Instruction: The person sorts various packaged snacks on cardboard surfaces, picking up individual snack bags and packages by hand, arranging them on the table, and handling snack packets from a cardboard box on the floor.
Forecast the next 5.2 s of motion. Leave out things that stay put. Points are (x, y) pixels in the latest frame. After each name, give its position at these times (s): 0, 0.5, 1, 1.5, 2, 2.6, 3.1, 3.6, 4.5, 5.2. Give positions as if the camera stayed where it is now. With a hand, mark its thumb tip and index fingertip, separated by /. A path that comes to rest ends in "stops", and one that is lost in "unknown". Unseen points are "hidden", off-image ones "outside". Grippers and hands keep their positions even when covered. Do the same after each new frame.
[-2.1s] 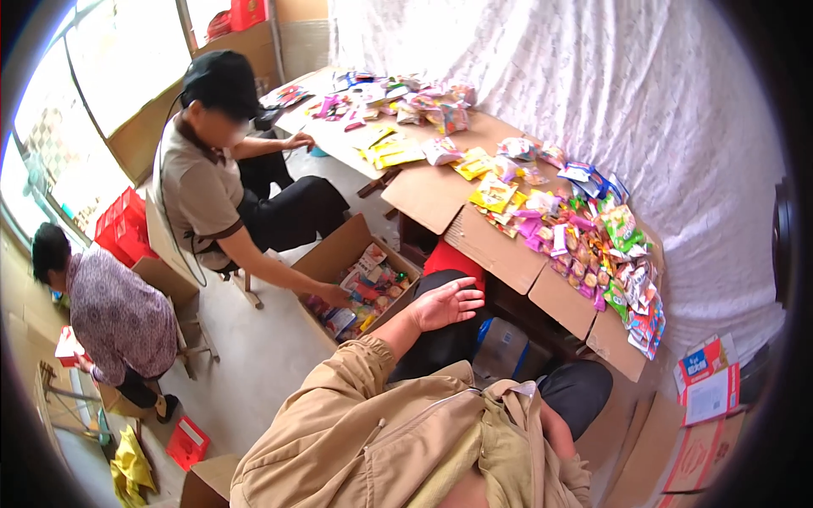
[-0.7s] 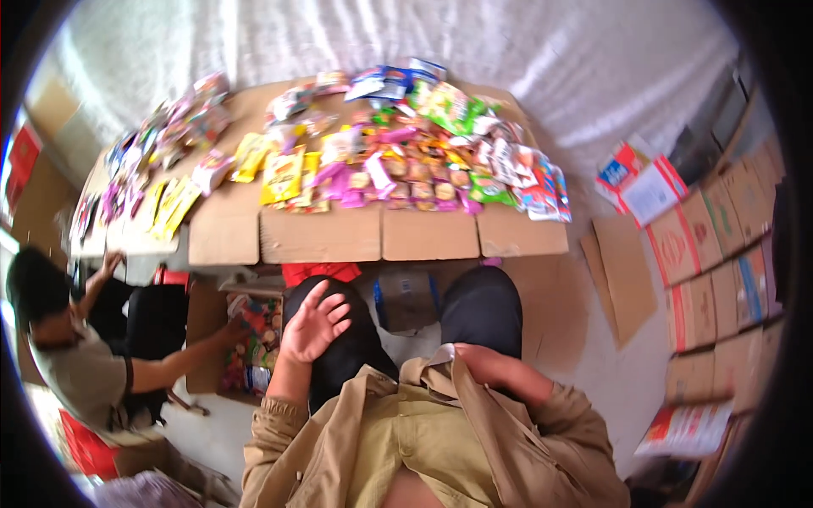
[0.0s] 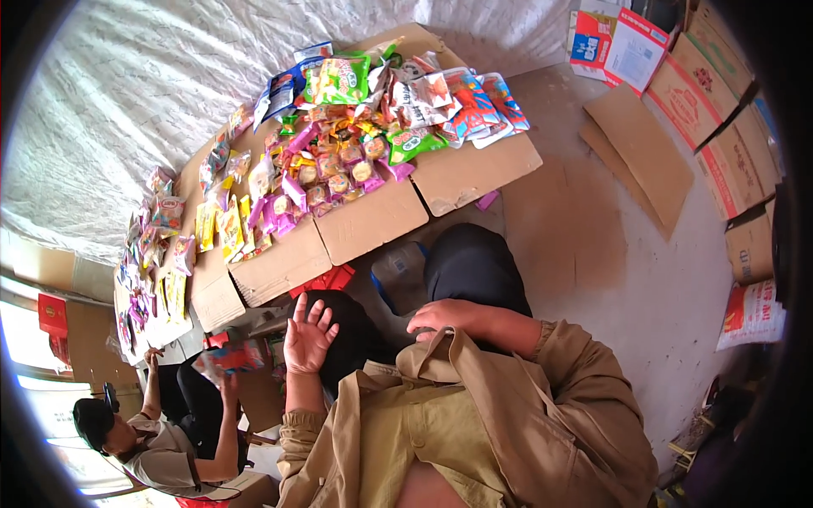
green snack bag: hidden hidden hidden hidden hidden (307, 375) (307, 375) (308, 371) (297, 390) (248, 352)
blue and white snack packet: hidden hidden hidden hidden hidden (317, 398) (317, 398) (314, 397) (314, 403) (325, 379)
left hand: (287, 319)/(303, 294) (302, 307)/(319, 282) (302, 317)/(320, 287) (271, 345)/(284, 314) (255, 372)/(267, 359) (333, 390)/(329, 393) (333, 394)/(326, 385) (330, 383)/(330, 379) (297, 395)/(293, 392) (239, 365)/(235, 364)
right hand: (419, 340)/(413, 332) (429, 340)/(422, 331) (436, 341)/(428, 331) (444, 331)/(434, 321) (437, 324)/(428, 316) (435, 317)/(429, 310) (434, 316)/(431, 309) (434, 317)/(431, 308) (426, 314)/(420, 305) (373, 339)/(356, 322)

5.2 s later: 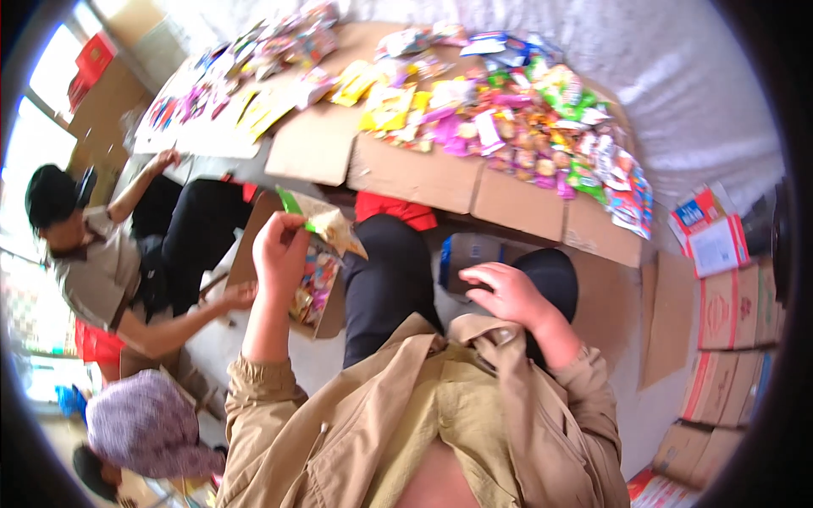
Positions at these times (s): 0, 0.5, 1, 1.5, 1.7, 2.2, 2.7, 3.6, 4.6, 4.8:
green snack bag: (324, 225) (459, 240) (565, 63) (558, 88) stops
blue and white snack packet: (358, 300) (424, 284) (393, 262) (386, 281) (421, 240) (463, 277) (454, 45) stops
left hand: (303, 230)/(301, 226) (421, 245)/(421, 219) (368, 224)/(381, 229) (359, 219)/(381, 232) (361, 202)/(392, 193) (351, 211)/(382, 204) (350, 210)/(380, 202) (364, 208)/(395, 202) (271, 279)/(285, 277) (284, 309)/(293, 314)
right hand: (470, 298)/(465, 274) (498, 255)/(495, 245) (596, 122)/(586, 111) (422, 278)/(417, 259) (451, 243)/(450, 230) (477, 267)/(470, 256) (482, 205)/(476, 195) (540, 265)/(543, 259) (546, 263)/(549, 259) (551, 266)/(554, 262)

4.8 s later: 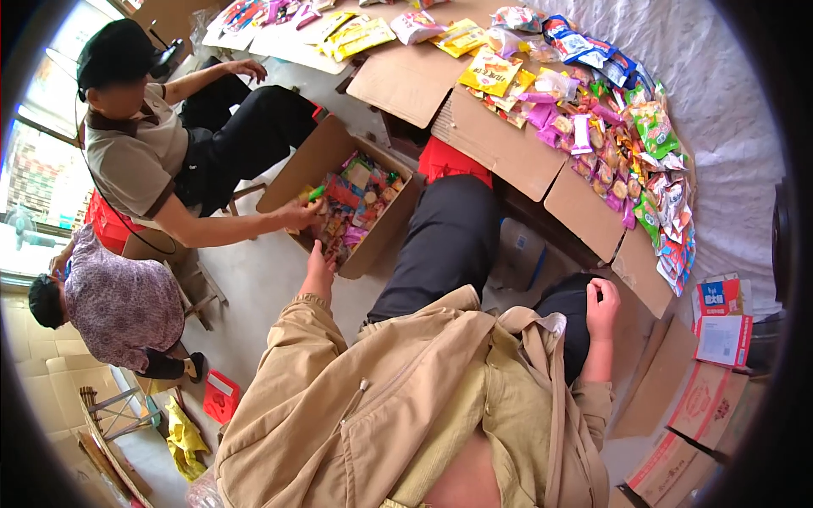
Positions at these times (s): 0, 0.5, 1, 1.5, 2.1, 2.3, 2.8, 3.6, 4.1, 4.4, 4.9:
red and light blue snack packet: (340, 192) (340, 192) (340, 192) (340, 192) (350, 208) (343, 214) (379, 169) (635, 273) (680, 279) (672, 266) (680, 267)
green snack bag with beige back: (358, 173) (358, 173) (358, 173) (348, 189) (337, 208) (330, 205) (342, 136) (463, 168) (466, 171) (469, 171) (486, 182)
left hand: (316, 236)/(322, 243) (330, 231)/(336, 235) (350, 216)/(344, 214) (359, 190)/(366, 167) (345, 236)/(332, 231) (335, 226)/(326, 222) (358, 167)/(359, 156) (453, 173)/(462, 168) (457, 175)/(462, 168) (462, 173)/(467, 168) (485, 188)/(491, 184)
right hand: (591, 286)/(594, 283) (588, 281)/(591, 279) (592, 290)/(595, 287) (592, 290)/(594, 287) (587, 281)/(590, 277) (586, 280)/(588, 276) (550, 267)/(554, 260) (639, 279)/(643, 275) (679, 290)/(692, 286) (669, 287)/(679, 276) (656, 250)/(660, 241)

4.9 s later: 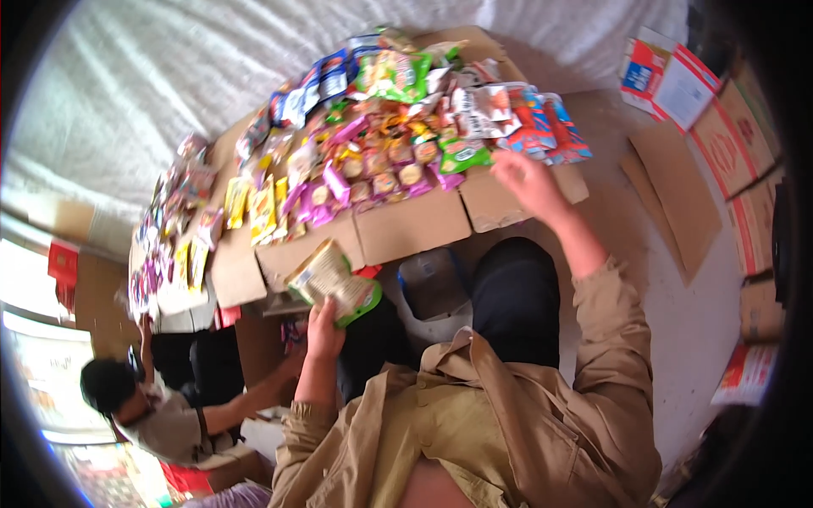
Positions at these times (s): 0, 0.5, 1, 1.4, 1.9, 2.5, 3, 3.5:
green snack bag with beige back: (334, 283) (378, 282) (366, 55) stops
left hand: (327, 297)/(334, 285) (358, 307)/(367, 297) (344, 309)/(354, 304) (328, 310)/(340, 307) (319, 307)/(331, 304) (297, 326)/(309, 323) (281, 347)/(294, 340) (291, 356)/(297, 350)
right hand: (496, 170)/(493, 156) (389, 291)/(383, 277) (388, 100)/(386, 88) (450, 251)/(442, 240) (511, 250)/(512, 241) (516, 251)/(516, 246) (512, 250)/(512, 246) (509, 250)/(510, 246)

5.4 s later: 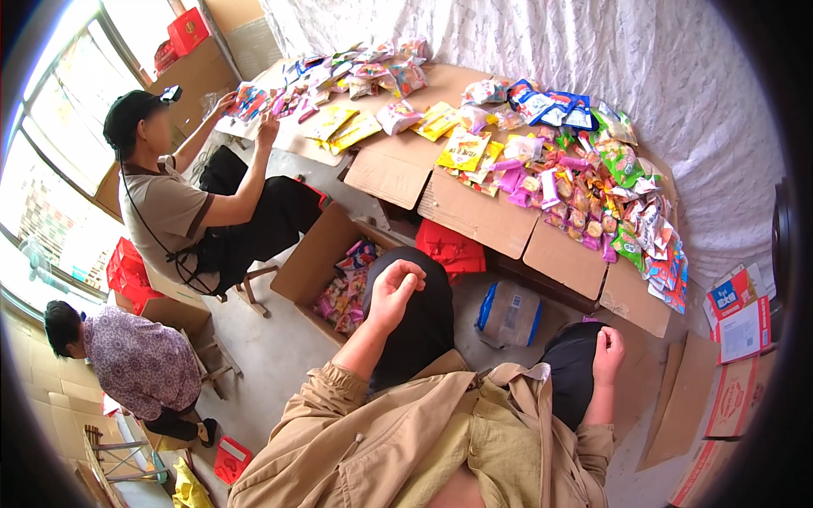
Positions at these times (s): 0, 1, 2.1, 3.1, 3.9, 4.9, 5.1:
pink and white snack bag: hidden hidden hidden hidden (345, 268) (531, 308) (571, 183)
blue snack packet with red picture: hidden hidden (360, 258) hidden (346, 225) (501, 347) (506, 340)
left hand: (415, 275)/(420, 275) (399, 261)/(413, 266) (354, 299)/(347, 302) (360, 309)/(353, 282) (347, 262)/(346, 254) (469, 342)/(467, 341) (469, 340)/(466, 339)

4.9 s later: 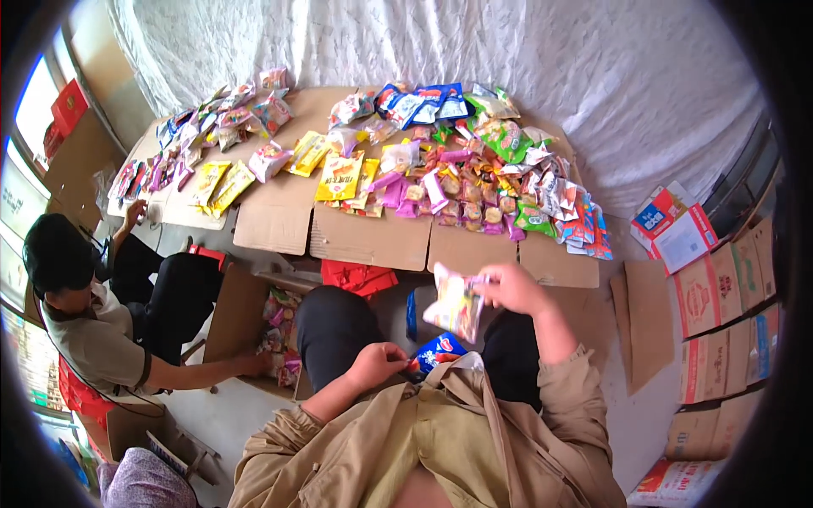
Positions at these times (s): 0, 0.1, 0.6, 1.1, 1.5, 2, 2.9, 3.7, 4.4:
pink and white snack bag: (456, 302) (460, 170) (414, 81) stops
blue snack packet with red picture: (438, 354) (440, 346) (424, 321) (420, 304) (536, 250) (458, 327) (451, 113) stops
left hand: (406, 360)/(404, 359) (405, 358)/(402, 358) (386, 326)/(385, 327) (387, 317)/(389, 318) (346, 307)/(365, 291) (358, 303)/(384, 289) (346, 297)/(379, 288) (364, 296)/(391, 286) (373, 296)/(398, 285)
right hand: (476, 278)/(477, 284) (508, 188)/(502, 176) (440, 326)/(429, 306) (428, 328)/(431, 320) (548, 268)/(546, 260) (479, 337)/(469, 318) (519, 301)/(519, 292) (521, 312)/(523, 302) (524, 313)/(526, 305)

